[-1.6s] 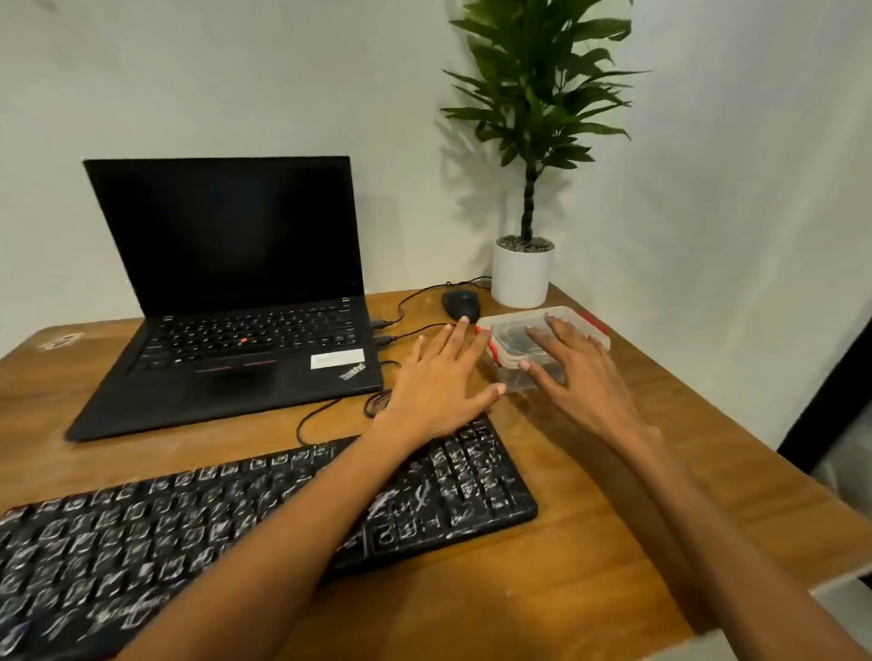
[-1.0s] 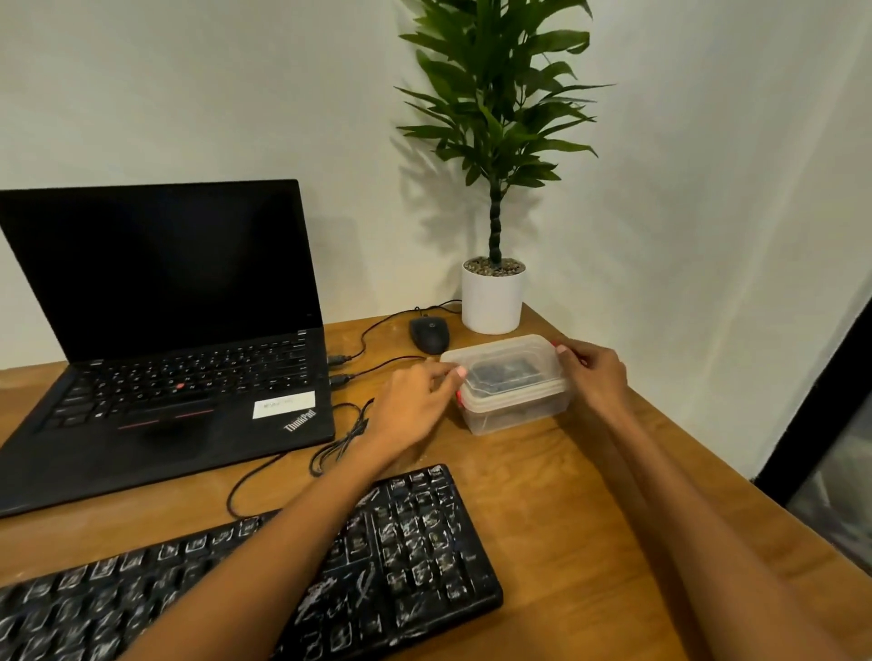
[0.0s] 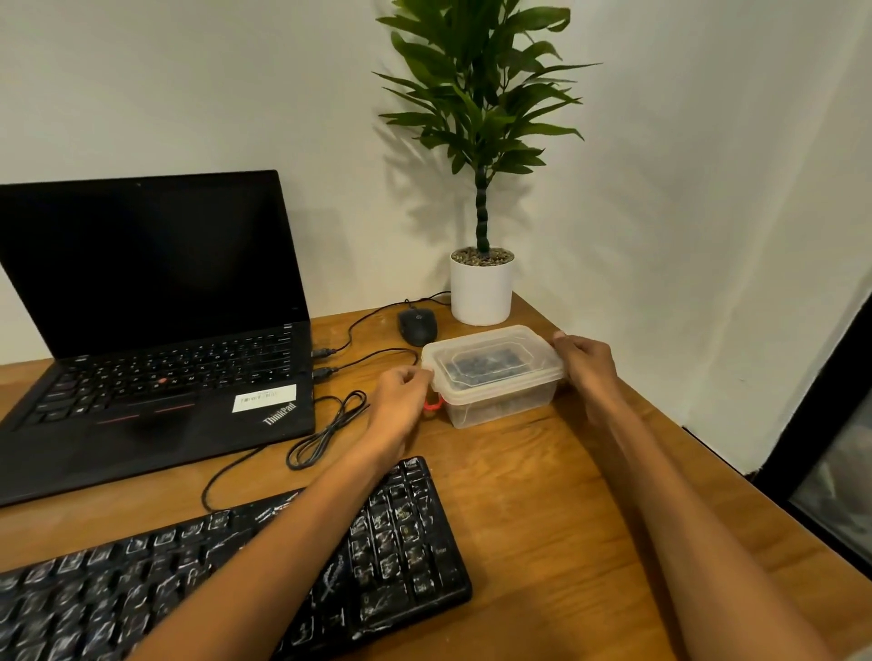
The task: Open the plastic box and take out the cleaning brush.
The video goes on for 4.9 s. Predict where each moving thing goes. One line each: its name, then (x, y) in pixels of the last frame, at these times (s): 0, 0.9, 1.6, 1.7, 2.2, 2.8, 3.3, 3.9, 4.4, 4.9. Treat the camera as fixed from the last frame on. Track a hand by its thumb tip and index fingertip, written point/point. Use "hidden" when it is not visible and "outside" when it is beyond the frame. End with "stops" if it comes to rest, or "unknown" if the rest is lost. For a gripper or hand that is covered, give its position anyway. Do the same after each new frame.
translucent plastic box lid: (492, 361) (517, 368) (540, 452) (539, 450) (534, 445) (528, 441) stops
black retractable cleaning brush: (486, 365) (486, 365) (486, 365) (486, 365) (486, 365) (485, 367) (487, 365) (480, 351) (323, 378) (162, 430)
left hand: (432, 370)/(446, 380) (446, 384)/(447, 375) (469, 465)/(468, 451) (468, 464)/(467, 448) (457, 451)/(459, 450) (471, 371)/(452, 341) (477, 376)/(454, 356) (475, 366)/(460, 327) (290, 410)/(291, 339) (137, 429)/(159, 409)
right hand: (554, 332)/(541, 346) (594, 325)/(581, 332) (605, 430)/(604, 421) (608, 430)/(603, 421) (606, 427)/(601, 418) (514, 346)/(510, 338) (499, 350)/(494, 339) (496, 331)/(500, 319) (318, 360)/(322, 364) (129, 440)/(147, 422)

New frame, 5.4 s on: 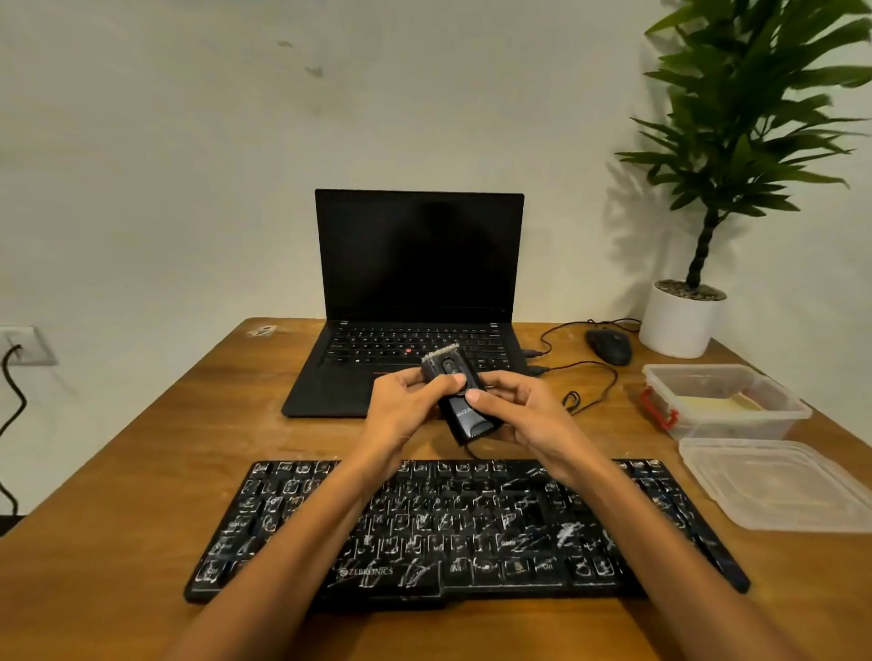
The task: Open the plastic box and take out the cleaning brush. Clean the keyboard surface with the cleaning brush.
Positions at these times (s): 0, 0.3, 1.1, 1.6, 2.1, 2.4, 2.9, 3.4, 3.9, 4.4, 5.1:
black retractable cleaning brush: (461, 394) (455, 395) (381, 373) (258, 415) (231, 417) (304, 400) (312, 409) (347, 403) (262, 419) (290, 427) (336, 399)
left hand: (463, 379)/(461, 373) (448, 366)/(453, 378) (344, 402)/(345, 403) (244, 469)/(252, 467) (243, 471)/(249, 467) (238, 460)/(251, 455) (258, 471)/(267, 464) (259, 470)/(269, 462) (248, 470)/(259, 466) (248, 472)/(260, 464) (262, 465)/(271, 459)
right hand: (466, 394)/(458, 381) (463, 398)/(455, 385) (385, 364)/(386, 356) (243, 419)/(254, 401) (210, 430)/(229, 409) (283, 391)/(301, 379) (291, 397)/(306, 393) (327, 392)/(345, 392) (245, 429)/(253, 408) (275, 436)/(282, 425) (316, 395)/(333, 387)

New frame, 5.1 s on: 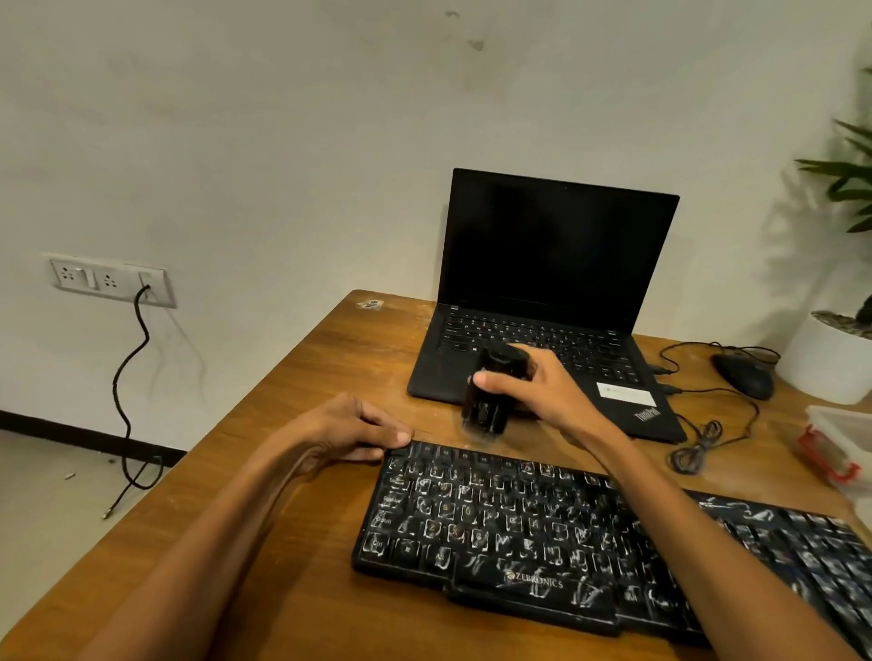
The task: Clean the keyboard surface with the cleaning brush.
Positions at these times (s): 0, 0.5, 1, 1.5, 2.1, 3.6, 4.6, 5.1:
black retractable cleaning brush: (493, 390) (435, 395) (479, 407) (448, 410) (466, 428) (455, 423) (471, 419) (419, 423)
left hand: (404, 442)/(410, 437) (400, 442)/(407, 437) (407, 439)/(408, 441) (399, 444)/(403, 443) (400, 442)/(403, 443) (376, 483)/(379, 487) (397, 453)/(407, 438) (392, 455)/(405, 442)
right hand: (472, 382)/(479, 375) (418, 378)/(423, 373) (455, 398)/(457, 388) (427, 409)/(425, 392) (437, 422)/(444, 410) (428, 417)/(433, 409) (452, 404)/(451, 388) (397, 413)/(405, 398)

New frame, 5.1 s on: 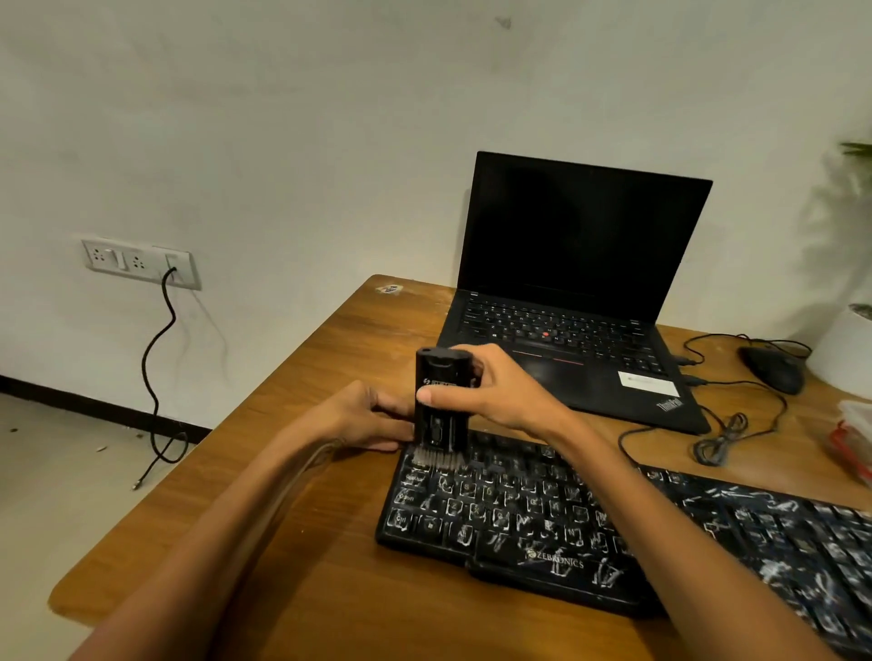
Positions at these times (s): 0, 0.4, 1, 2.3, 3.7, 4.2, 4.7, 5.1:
black retractable cleaning brush: (443, 403) (439, 401) (488, 420) (471, 421) (456, 447) (530, 440) (444, 442) (435, 429)
left hand: (414, 435)/(427, 423) (403, 450)/(418, 423) (400, 455)/(420, 425) (401, 454)/(421, 421) (400, 467)/(424, 428) (399, 465)/(409, 419) (393, 488)/(411, 458) (393, 490)/(409, 459)
right hand: (421, 393)/(429, 379) (419, 399)/(426, 384) (454, 423)/(470, 413) (442, 417)/(455, 405) (425, 455)/(438, 443) (497, 436)/(512, 428) (421, 429)/(440, 418) (408, 421)/(426, 409)

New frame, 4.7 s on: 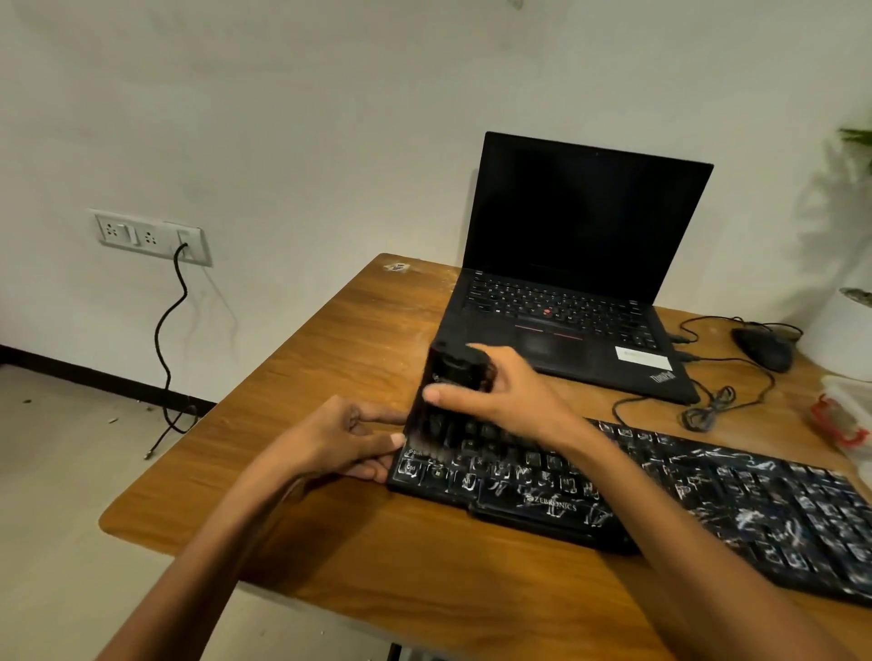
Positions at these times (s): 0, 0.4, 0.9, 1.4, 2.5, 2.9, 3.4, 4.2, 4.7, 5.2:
black retractable cleaning brush: (451, 395) (443, 384) (564, 384) (469, 393) (436, 397) (473, 398) (515, 425) (493, 398) (476, 385) (431, 425)
left hand: (402, 440)/(418, 414) (402, 441)/(417, 416) (401, 441)/(414, 412) (400, 439)/(421, 416) (390, 459)/(408, 432) (394, 461)/(408, 436) (390, 460)/(406, 437) (395, 459)/(412, 437) stops
right hand: (430, 383)/(447, 375) (418, 375)/(434, 367) (551, 382)/(548, 367) (440, 394)/(457, 389) (411, 383)/(430, 382) (447, 390)/(463, 385) (484, 421)/(496, 410) (469, 387)/(484, 384) (448, 374)/(462, 369) (402, 438)/(416, 422)

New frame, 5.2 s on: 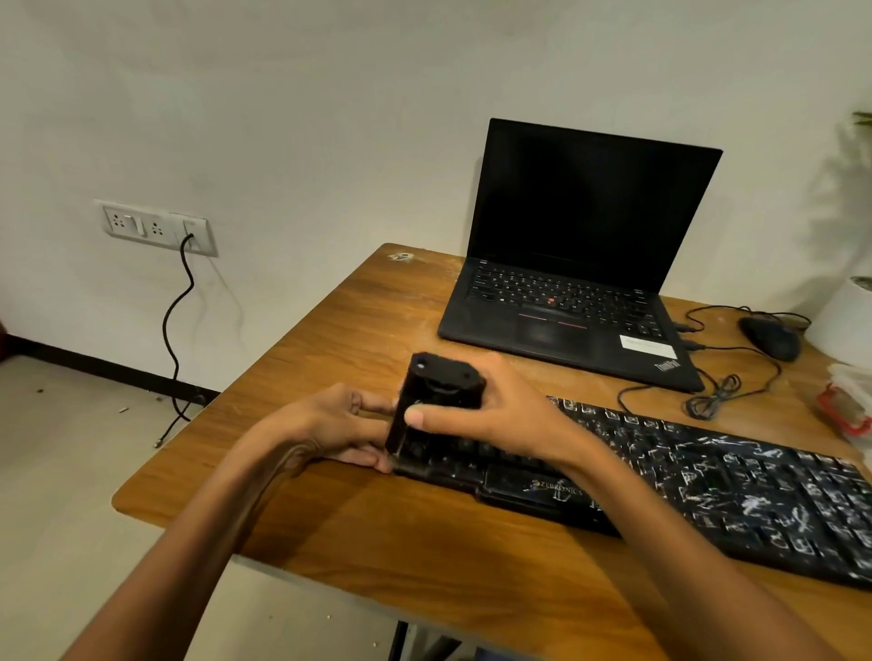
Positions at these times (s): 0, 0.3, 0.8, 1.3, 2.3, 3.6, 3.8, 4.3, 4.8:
black retractable cleaning brush: (435, 409) (436, 415) (442, 406) (457, 413) (459, 387) (547, 414) (523, 381) (545, 359) (607, 432)
left hand: (402, 442)/(419, 420) (397, 444)/(414, 427) (398, 439)/(417, 417) (401, 439)/(416, 415) (399, 440)/(414, 419) (414, 430)/(422, 421) (418, 442)/(414, 421) (420, 444)/(417, 423) (476, 449)/(478, 379)
right hand: (405, 422)/(420, 407) (399, 438)/(421, 424) (409, 410)/(434, 401) (431, 403)/(447, 393) (422, 389)/(438, 376) (535, 413)/(536, 404) (498, 375)/(512, 371) (515, 359)/(526, 350) (585, 424)/(577, 415)

